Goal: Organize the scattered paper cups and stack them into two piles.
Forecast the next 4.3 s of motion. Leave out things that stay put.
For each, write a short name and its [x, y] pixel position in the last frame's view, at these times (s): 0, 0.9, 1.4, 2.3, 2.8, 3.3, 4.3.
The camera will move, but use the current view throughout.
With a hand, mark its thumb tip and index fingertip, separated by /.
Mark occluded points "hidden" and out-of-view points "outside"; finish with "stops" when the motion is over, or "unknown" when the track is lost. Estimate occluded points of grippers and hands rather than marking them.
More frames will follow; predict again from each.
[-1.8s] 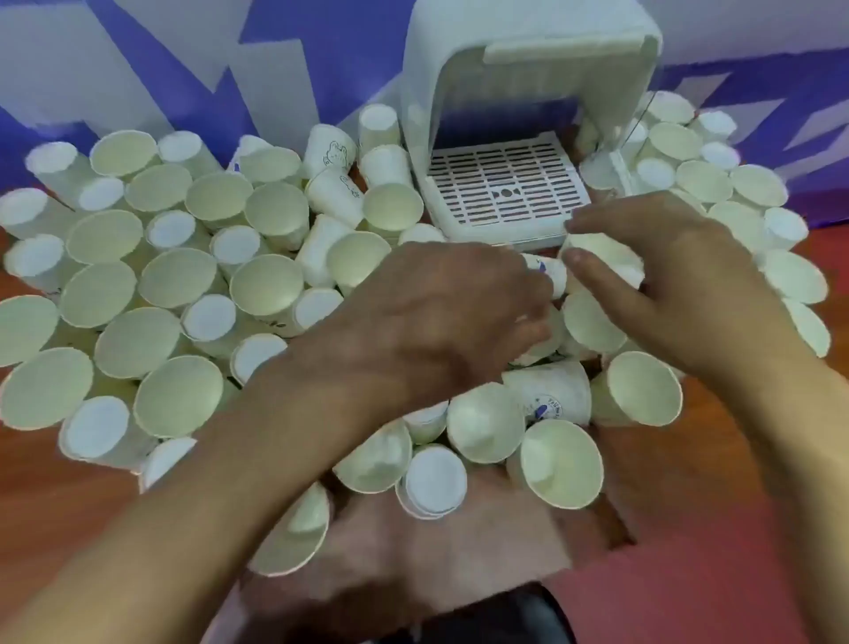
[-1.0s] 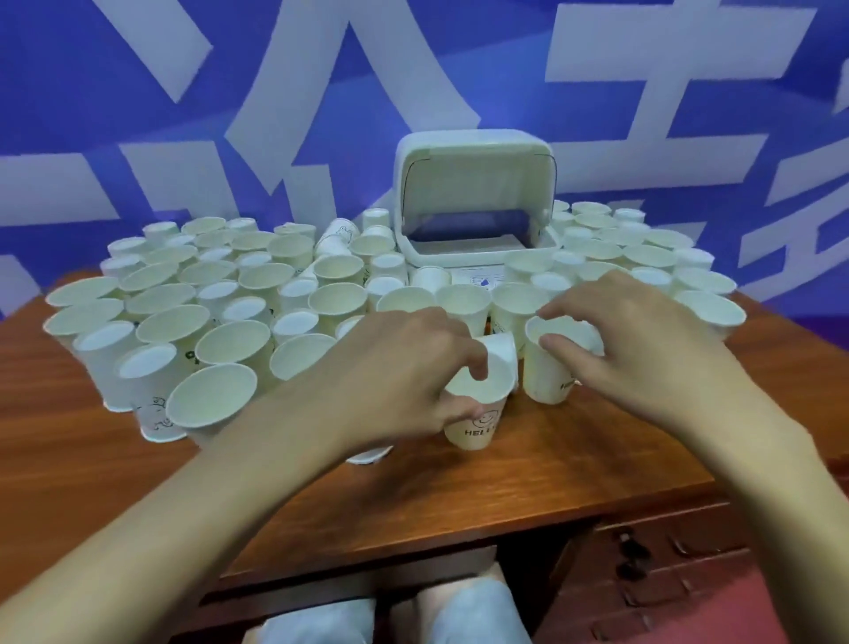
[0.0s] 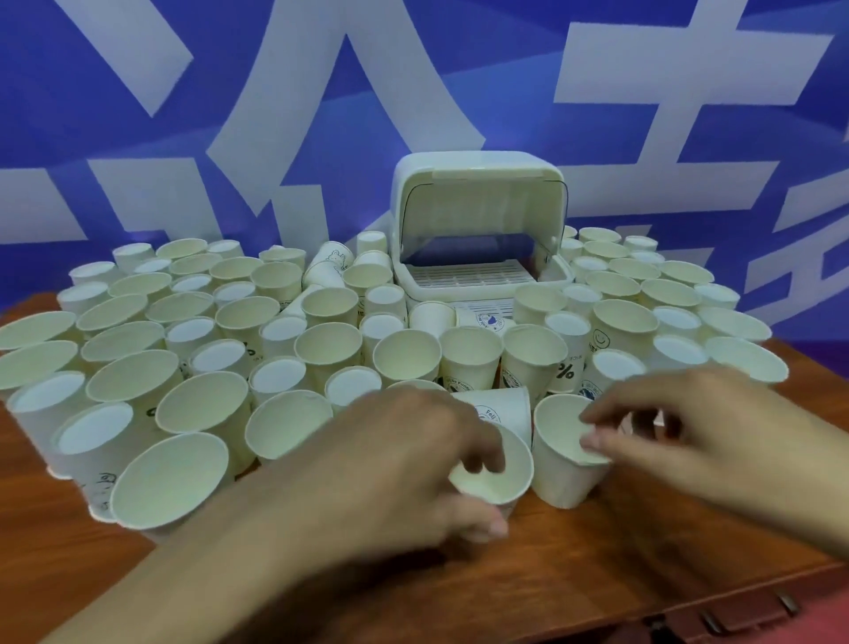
paper cup with blue logo: hidden [432, 430] [466, 332] hidden hidden [501, 445] [501, 446]
paper cup with blue logo: [531, 363] [519, 358] [542, 314] [574, 363] [597, 398] [574, 428] [571, 431]
white paper cup: [407, 361] [407, 361] [407, 361] [407, 361] [407, 361] [407, 361] [433, 377]
left hand: [523, 523]/[502, 454] [453, 433]/[427, 425] [484, 318]/[464, 330] unknown
right hand: [585, 447]/[578, 432] [520, 353]/[527, 356] [552, 320]/[552, 315] unknown

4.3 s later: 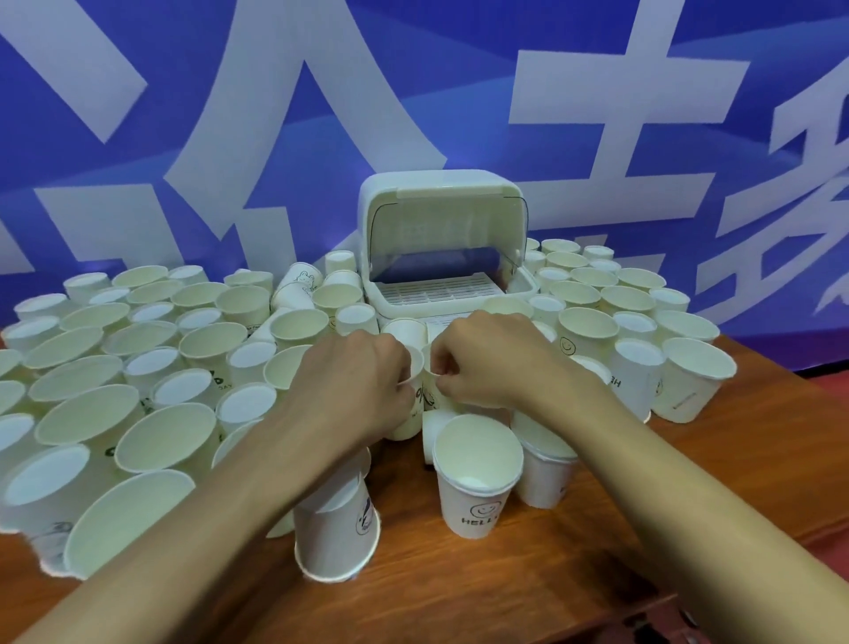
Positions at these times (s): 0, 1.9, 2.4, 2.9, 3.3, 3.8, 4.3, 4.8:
white paper cup: [406, 394] hidden hidden [403, 475] [395, 479] stops
white paper cup: [439, 382] [547, 419] [529, 427] [464, 447] [476, 444] stops
white paper cup: [254, 470] [254, 470] [254, 470] [254, 470] [254, 470] [261, 475] [260, 464] [267, 458]
paper cup with blue logo: [439, 432] [439, 432] [439, 432] [439, 432] [439, 432] [407, 408] [435, 397] [396, 388]
right hand: [437, 372]/[442, 377] [559, 450]/[560, 454] [543, 466]/[544, 476] [474, 463]/[467, 460] [381, 378]/[388, 372] [377, 432]/[388, 388] [402, 411]/[392, 381] [381, 403]/[367, 344]

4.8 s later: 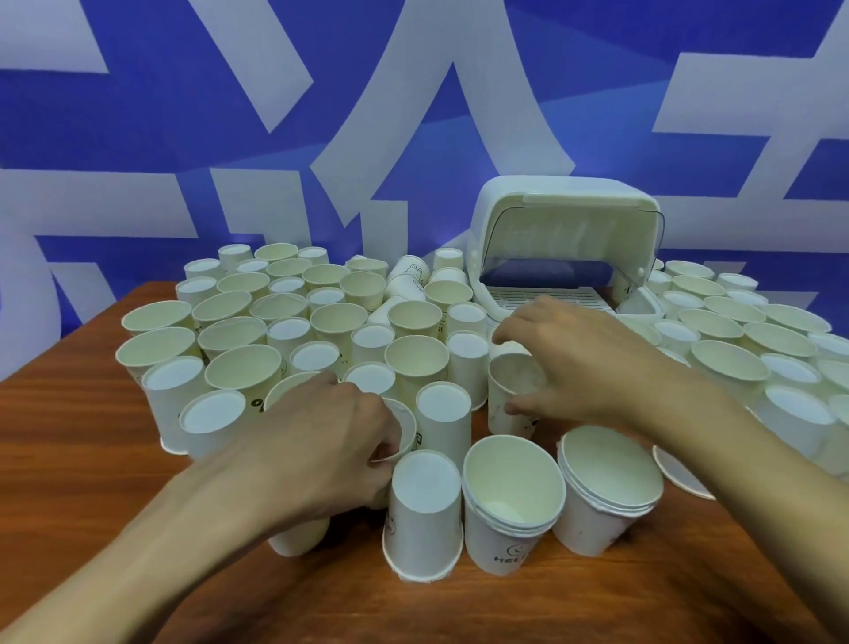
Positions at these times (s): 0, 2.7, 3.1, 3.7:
white paper cup: [394, 438] [458, 476] stops
paper cup with blue logo: [515, 394] [581, 442] stops
white paper cup: [299, 535] [271, 505] [267, 503] [259, 501]
printed white paper cup: [424, 514] hidden [348, 512] [382, 515]
left hand: [413, 441]/[382, 433] [313, 503]/[288, 486] unknown

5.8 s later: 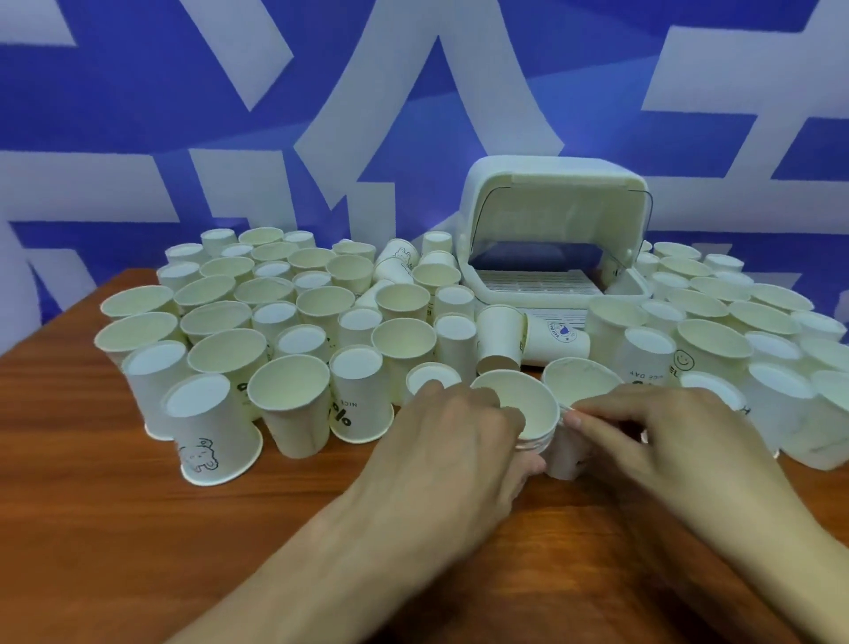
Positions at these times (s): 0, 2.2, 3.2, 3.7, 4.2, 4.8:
white paper cup: [293, 405] [274, 374] [553, 378] [542, 389] [530, 401] hidden
paper cup with black lettering: [432, 381] [389, 437] [613, 350] [588, 376] stops
white paper cup: [403, 352] [403, 352] [403, 352] [403, 352] [403, 352] [390, 364]
left hand: [541, 437]/[512, 429] [327, 403]/[296, 416] [566, 377]/[529, 399] unknown
right hand: [566, 414]/[569, 427] [371, 410]/[376, 399] [627, 363]/[629, 369] [581, 402]/[578, 407] [567, 375]/[565, 395] [390, 354]/[400, 352]

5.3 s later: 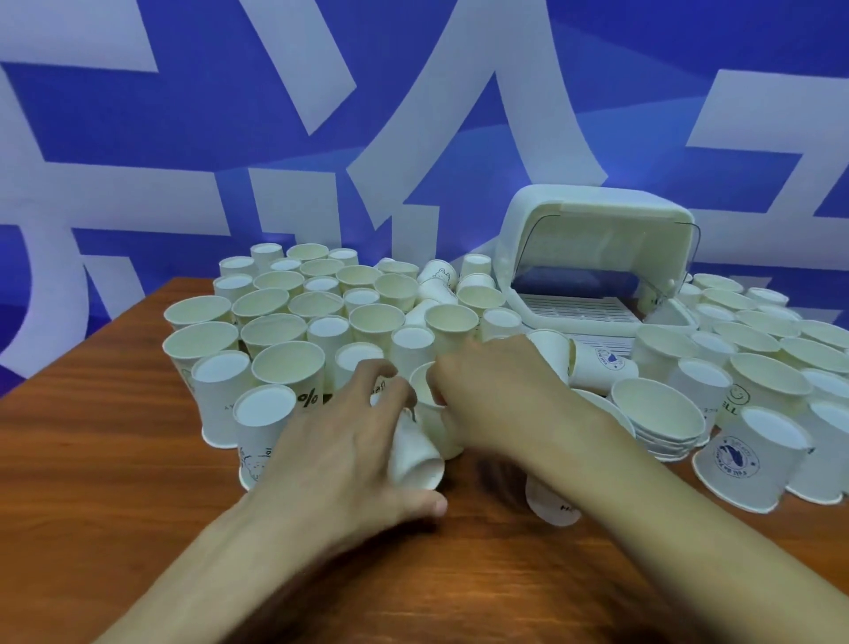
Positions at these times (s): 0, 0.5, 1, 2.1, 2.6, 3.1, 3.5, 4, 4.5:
HELLO smiley paper cup: [554, 505] [554, 505] [554, 505] [554, 505] [512, 475] [468, 443] stops
percent sign paper cup: [411, 451] [388, 467] [511, 326] [619, 422] [543, 396] [482, 376] [474, 376] stops
white paper cup: [435, 409] [436, 404] [579, 312] [651, 402] [623, 395] [560, 378] stops
cartoon animal paper cup: [264, 432] [264, 432] [264, 432] [264, 432] [264, 432] [264, 432] [278, 443] [257, 428] [254, 458]
percent sign paper cup: [292, 372] [292, 372] [292, 372] [292, 372] [292, 372] [292, 372] [292, 372] [284, 376] [289, 404]
left hand: [446, 508]/[414, 409] [407, 412]/[376, 428] [524, 323]/[511, 332] [649, 436]/[619, 425] unknown
right hand: [448, 399]/[462, 395] [450, 393]/[453, 396] [606, 327]/[608, 321] [688, 430]/[689, 436] [649, 423]/[637, 426] [573, 395]/[555, 375] [313, 377]/[299, 365] [295, 391]/[298, 394] [298, 404]/[298, 402]

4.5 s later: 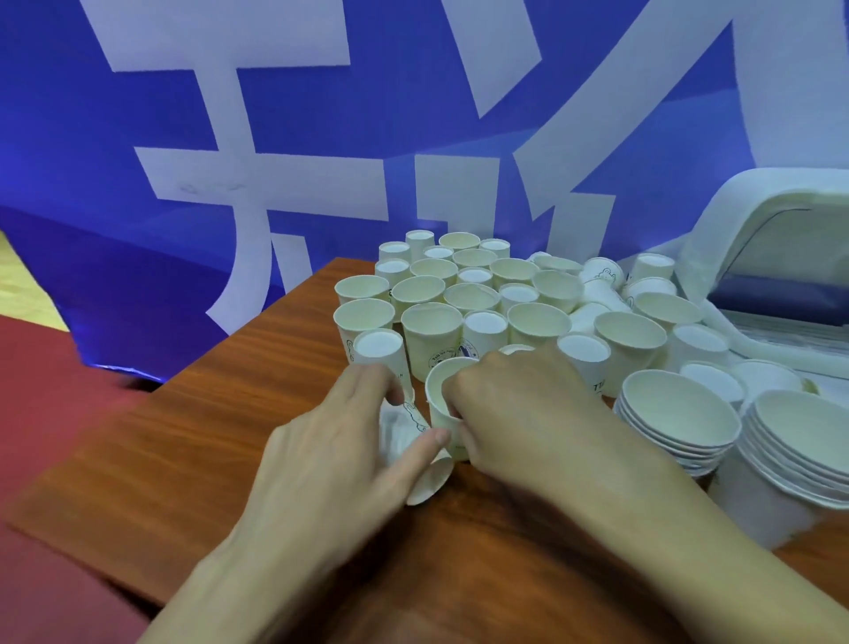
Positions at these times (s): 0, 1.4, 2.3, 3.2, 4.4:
cartoon animal paper cup: [414, 451] [776, 323] [708, 383] [697, 410] [669, 408]
percent sign paper cup: [451, 402] outside [828, 403] [761, 428] [798, 442]
left hand: [449, 436]/[404, 401] outside/[791, 272] [791, 375]/[719, 348] [745, 463]/[704, 427] [656, 334]/[646, 313]
right hand: [462, 404]/[468, 405] outside [842, 383]/outside [778, 451]/[809, 436] [694, 337]/[693, 323]

